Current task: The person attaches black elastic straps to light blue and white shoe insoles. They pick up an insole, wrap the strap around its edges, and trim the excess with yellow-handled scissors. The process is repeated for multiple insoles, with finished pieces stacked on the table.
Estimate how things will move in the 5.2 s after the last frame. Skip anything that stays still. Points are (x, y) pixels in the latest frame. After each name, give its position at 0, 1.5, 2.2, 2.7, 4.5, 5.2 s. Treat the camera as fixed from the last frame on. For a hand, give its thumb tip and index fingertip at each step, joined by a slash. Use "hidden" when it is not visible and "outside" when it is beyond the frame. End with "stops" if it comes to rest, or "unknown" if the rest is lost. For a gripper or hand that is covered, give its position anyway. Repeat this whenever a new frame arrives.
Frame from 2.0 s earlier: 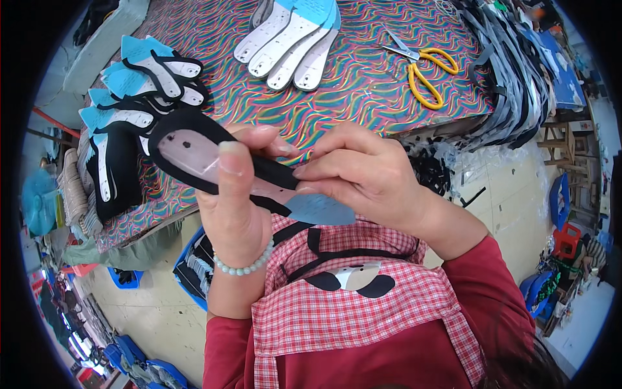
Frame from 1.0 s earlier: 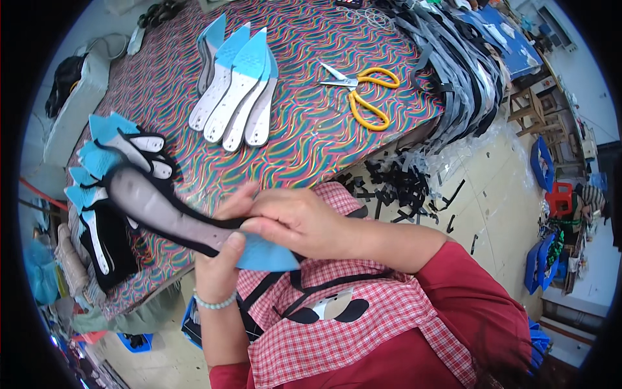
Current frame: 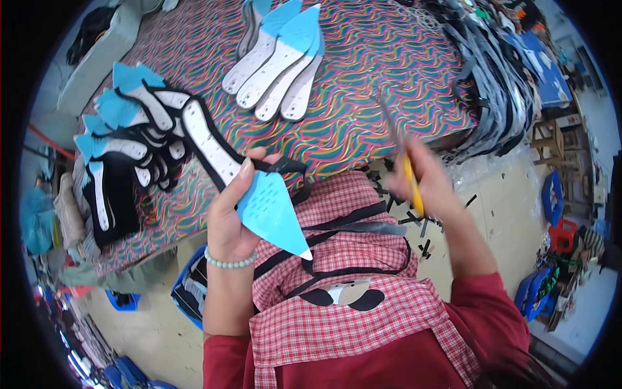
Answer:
yellow-handled scissors: (406, 167) (407, 85) stops
blue and white insole: (241, 183) (296, 218) (294, 261) (153, 94) stops
blue and white insole: (280, 58) (280, 58) (280, 58) (280, 58) (253, 195) (227, 200)
black elastic strap: (292, 169) (316, 215) (316, 215) (328, 165) (293, 182) (288, 204)
left hand: (242, 168)/(259, 151) (282, 201)/(282, 177) (343, 323)/(385, 216) (238, 125)/(233, 96) (273, 189)/(261, 165) (208, 177)/(236, 135)
right hand: (386, 185)/(390, 140) (303, 185)/(272, 129) (306, 248)/(292, 243) (313, 141)/(313, 141) (291, 182)/(294, 169) (300, 216)/(297, 212)

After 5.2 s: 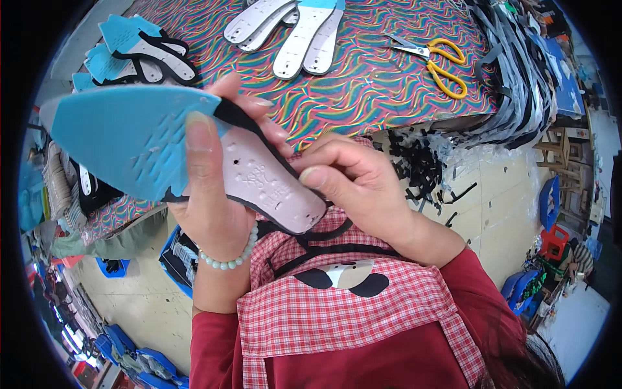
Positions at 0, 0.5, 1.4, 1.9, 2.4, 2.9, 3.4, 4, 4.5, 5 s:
yellow-handled scissors: (430, 56) (430, 56) (430, 56) (430, 56) (430, 56) (430, 56) (430, 56) (430, 56) (430, 72) (355, 197)
blue and white insole: (209, 156) (249, 106) (171, 147) (273, 186) (228, 148) (257, 170) (226, 156) (215, 178) (232, 129) (234, 147)
black elastic strap: (287, 165) (300, 160) (293, 146) (289, 171) (300, 149) (282, 169) (293, 155) (269, 208) (271, 119) (284, 126)
left hand: (186, 126)/(229, 78) (285, 118)/(292, 103) (133, 126)/(157, 107) (280, 195)/(276, 165) (250, 139)/(254, 104) (228, 124)/(263, 128) (239, 134)/(256, 132) (228, 195)/(243, 188) (230, 122)/(250, 106) (238, 125)/(260, 111)
right hand: (301, 181)/(296, 176) (312, 118)/(319, 98) (284, 187)/(288, 133) (304, 192)/(294, 150) (279, 159)/(279, 138) (302, 179)/(306, 164) (309, 165)/(305, 163) (293, 205)/(283, 176) (438, 95)/(440, 68) (352, 228)/(348, 163)

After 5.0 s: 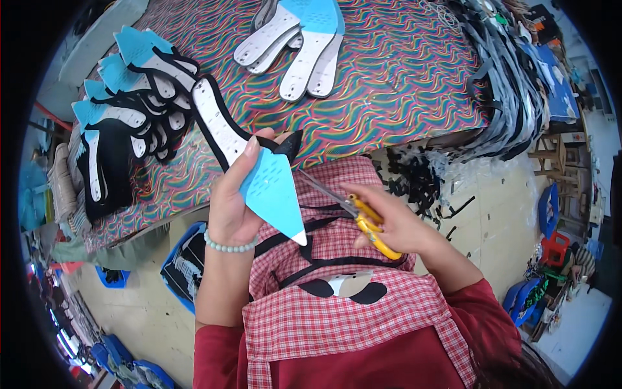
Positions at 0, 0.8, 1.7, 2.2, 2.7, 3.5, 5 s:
yellow-handled scissors: (356, 211) (341, 199) (419, 72) stops
blue and white insole: (248, 163) (246, 161) (257, 131) (295, 170) (263, 224) (132, 66) (132, 66)
blue and white insole: (311, 46) (311, 46) (311, 46) (311, 46) (311, 46) (306, 24) (257, 170)
black elastic strap: (290, 146) (289, 147) (306, 141) (306, 141) (306, 141) (322, 142) (298, 169)
left hand: (250, 143)/(269, 131) (243, 143)/(267, 127) (287, 142)/(291, 125) (227, 147)/(276, 94) (292, 266)/(342, 189) (300, 17)/(302, 19) (278, 159)/(276, 127)
right hand: (354, 240)/(349, 179) (328, 231)/(324, 159) (314, 161)/(310, 155) (304, 179)/(307, 170) (307, 199)/(300, 195) (324, 100)/(319, 89) (290, 172)/(292, 159)

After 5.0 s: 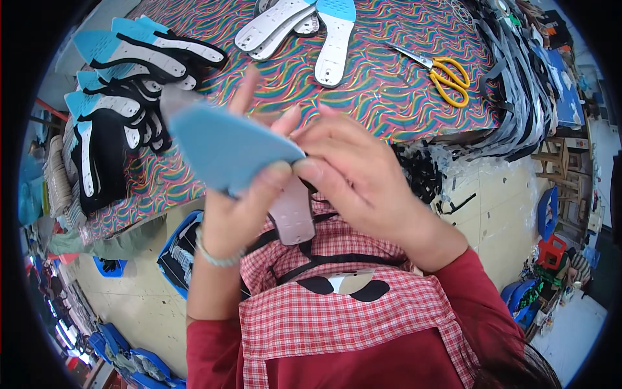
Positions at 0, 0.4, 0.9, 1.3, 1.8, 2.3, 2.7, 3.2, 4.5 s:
blue and white insole: (258, 170) (216, 179) (233, 106) (249, 120) (168, 146) hidden (115, 194) (147, 172) (252, 196)
black elastic strap: (303, 167) (287, 176) (302, 147) (305, 161) (274, 151) (181, 239) (237, 193) (245, 164) (299, 147)
left hand: (282, 158)/(281, 120) (184, 162)/(239, 101) (305, 119)/(297, 102) (273, 124)/(314, 114) (152, 116)/(184, 110) unknown
right hand: (296, 172)/(298, 156) (308, 184)/(301, 162) (311, 157)/(321, 145) (314, 108)/(302, 75) (310, 164)/(291, 128) (312, 249)/(275, 204) (239, 162)/(221, 125) (270, 168)/(255, 121) (319, 162)/(304, 100)

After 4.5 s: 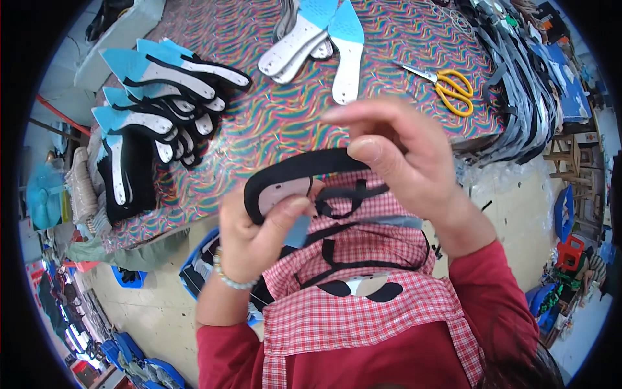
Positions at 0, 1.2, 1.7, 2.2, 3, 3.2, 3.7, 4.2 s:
yellow-handled scissors: (437, 81) (437, 81) (437, 81) (437, 81) (424, 180) (367, 215) (401, 178) (436, 87)
blue and white insole: (287, 202) (301, 174) (279, 176) (235, 181) (264, 155) (268, 168) (274, 154) (277, 165)
black elastic strap: (326, 160) (349, 182) (319, 186) (305, 207) (317, 149) (317, 162) (339, 158) (339, 158)
left hand: (306, 201)/(306, 175) (305, 148)/(320, 148) (300, 172)/(312, 168) (267, 206)/(279, 192) (266, 138)/(291, 132) (270, 148)/(295, 138) (283, 138)/(306, 132) (264, 155)/(286, 143)
right hand: (344, 170)/(329, 123) (326, 188)/(338, 175) (331, 198)/(331, 191) (320, 224)/(309, 198) (408, 187)/(409, 140) (356, 244)/(352, 188) (390, 178)/(395, 132) (337, 190)/(331, 174)

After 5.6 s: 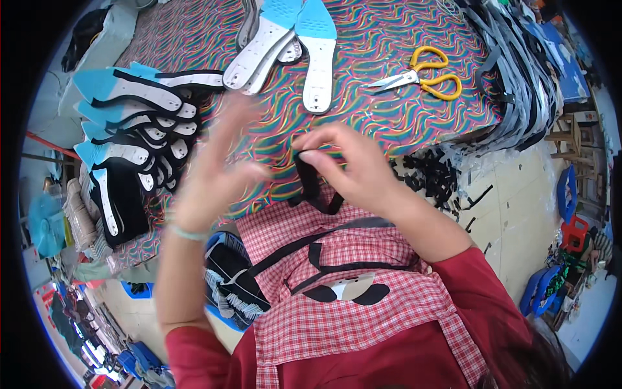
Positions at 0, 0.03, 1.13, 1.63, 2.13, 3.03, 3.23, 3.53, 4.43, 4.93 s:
blue and white insole: (319, 53) (319, 53) (343, 50) (241, 210) (247, 197) (207, 214) (202, 198) (218, 160) (195, 206) (284, 190)
black elastic strap: (308, 177) (308, 174) (359, 182) (330, 217) (302, 195) (281, 200) (277, 189) (285, 172) (288, 189) (307, 170)
left hand: (240, 149)/(231, 109) (282, 173)/(282, 137) (280, 140)/(260, 92) (256, 209)/(256, 179) (259, 190)/(249, 173) (173, 221)/(208, 158) (190, 188)/(217, 148) (262, 161)/(273, 149) (168, 186)/(184, 186) (284, 224)/(271, 188)
right hand: (312, 154)/(317, 143) (321, 142)/(325, 130) (368, 52)/(360, 38) (299, 199)/(285, 193) (282, 178)/(289, 164) (286, 211)/(281, 202) (285, 210)/(287, 200) (287, 188)/(301, 176) (296, 214)/(293, 178) (315, 212)/(297, 185)

